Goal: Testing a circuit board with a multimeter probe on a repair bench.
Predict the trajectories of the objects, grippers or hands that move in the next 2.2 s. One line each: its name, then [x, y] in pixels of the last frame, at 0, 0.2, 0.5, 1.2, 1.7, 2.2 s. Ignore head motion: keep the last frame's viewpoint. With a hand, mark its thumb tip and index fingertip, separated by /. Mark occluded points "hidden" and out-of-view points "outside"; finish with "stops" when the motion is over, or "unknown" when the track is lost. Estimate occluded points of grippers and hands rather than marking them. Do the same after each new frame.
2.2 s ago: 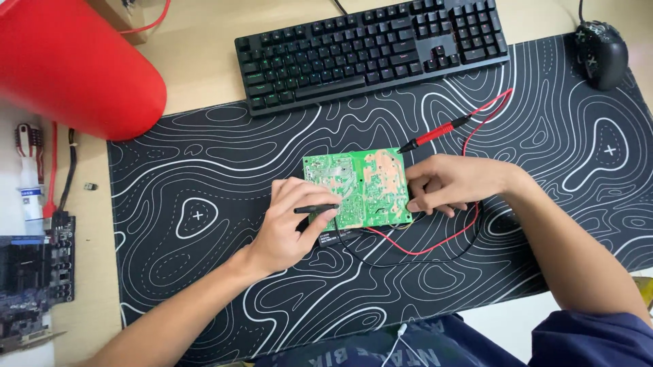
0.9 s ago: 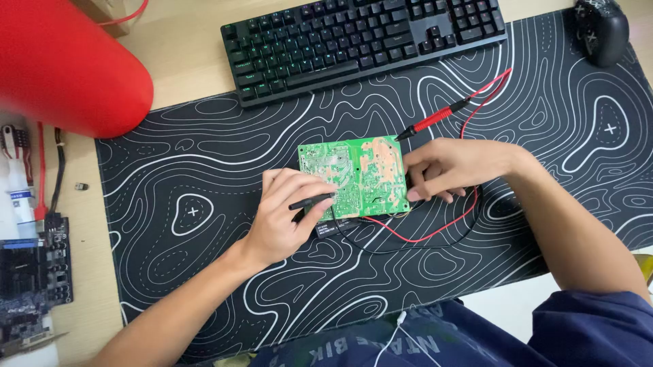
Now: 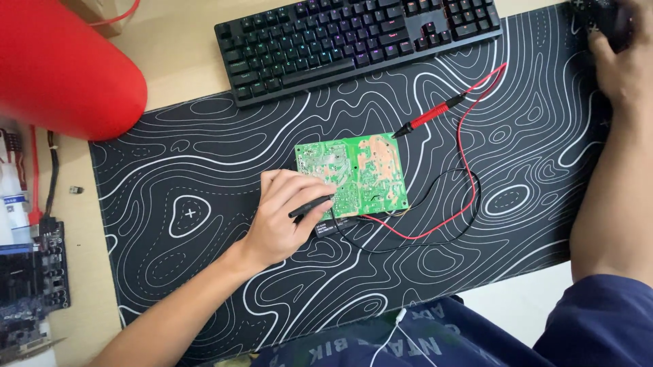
right hand: [594, 31]/[615, 1] [597, 34]/[611, 2] [598, 37]/[612, 3] [591, 34]/[610, 7] [589, 35]/[604, 2] [586, 8]/outside

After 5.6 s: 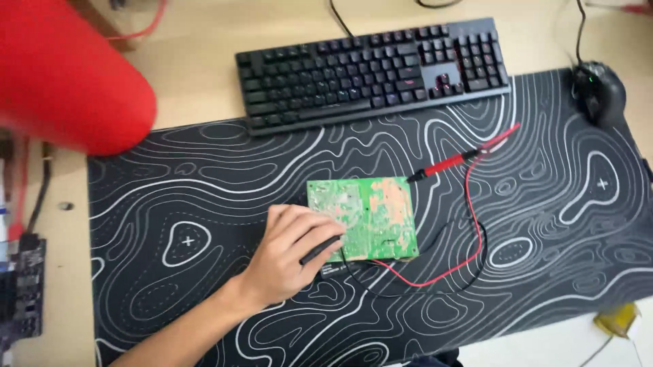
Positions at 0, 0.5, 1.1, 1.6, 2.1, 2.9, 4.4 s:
black multimeter probe: [320, 249] [316, 251] [308, 243] [312, 262] [305, 257] [313, 256] [312, 257]
left hand: [340, 244]/[344, 231] [336, 247]/[342, 232] [330, 238]/[334, 227] [335, 253]/[340, 241] [326, 248]/[332, 236] [331, 246]/[333, 234] [331, 249]/[329, 243]

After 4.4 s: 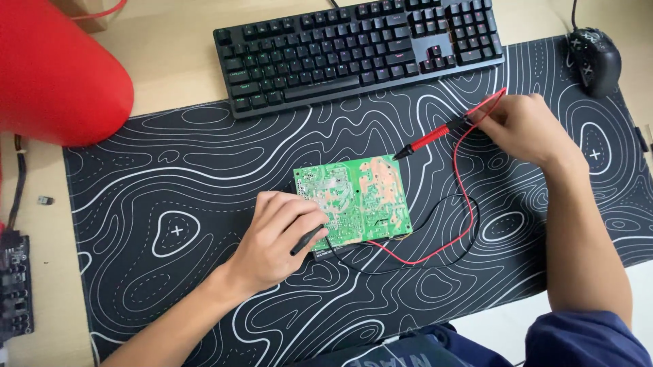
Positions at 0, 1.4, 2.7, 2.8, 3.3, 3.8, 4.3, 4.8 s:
black multimeter probe: [307, 239] [257, 178] [260, 189] [275, 198] [289, 215] [332, 264] [289, 217] [263, 183]
left hand: [326, 230]/[324, 224] [279, 175]/[286, 172] [287, 195]/[297, 186] [297, 201]/[306, 193] [313, 211]/[321, 202] [340, 238]/[352, 237] [316, 213]/[317, 204] [288, 182]/[284, 180]
right hand: [476, 116]/[482, 127] [411, 205]/[452, 203] [406, 198]/[439, 209] [407, 198]/[440, 208] [408, 198]/[438, 209] [406, 196]/[437, 207] [407, 196]/[440, 206] [407, 196]/[442, 202]

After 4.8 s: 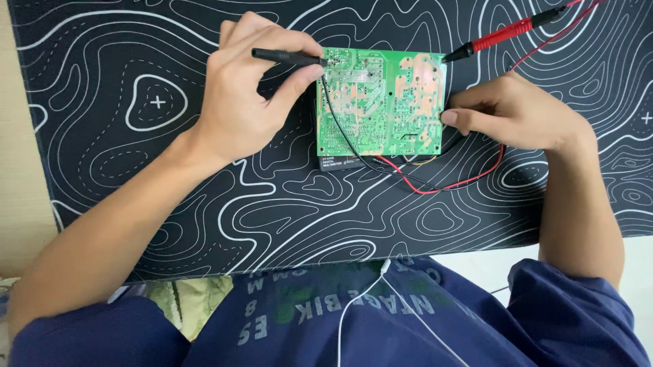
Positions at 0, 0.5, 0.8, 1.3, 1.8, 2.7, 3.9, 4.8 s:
black multimeter probe: [288, 57] [299, 50] [358, 37] [320, 12] [328, 16] [308, 19] [313, 13] [330, 68]
left hand: [320, 63]/[315, 59] [326, 58]/[323, 55] [356, 57]/[347, 41] [337, 49]/[347, 47] [339, 50]/[350, 48] [319, 40]/[333, 41] [322, 56]/[337, 54] [329, 73]/[343, 61]
right hand: [445, 120]/[481, 136] [445, 121]/[476, 139] [445, 123]/[472, 138] [443, 120]/[471, 138] [442, 120]/[476, 135] [443, 119]/[473, 135] [442, 118]/[462, 137] [443, 118]/[460, 137]

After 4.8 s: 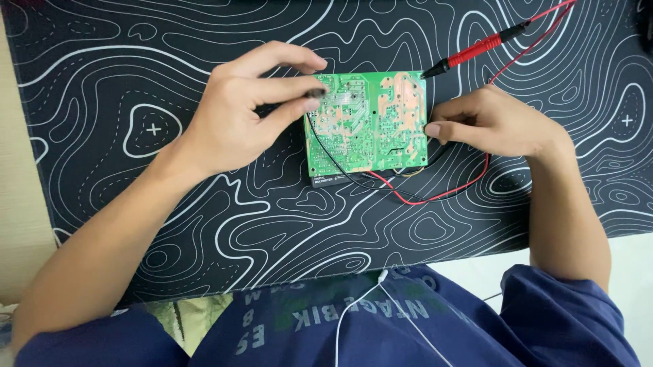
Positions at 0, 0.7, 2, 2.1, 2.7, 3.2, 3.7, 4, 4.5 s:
black multimeter probe: [315, 94] [285, 50] [287, 48] [294, 55] [296, 50] [286, 50] [286, 42] [262, 23] [271, 21]
left hand: [315, 98]/[327, 86] [304, 77]/[314, 67] [311, 80]/[321, 72] [314, 82]/[323, 73] [313, 81]/[323, 74] [294, 58]/[298, 70] [297, 59]/[312, 57] [298, 60]/[303, 52] [300, 66]/[302, 54]

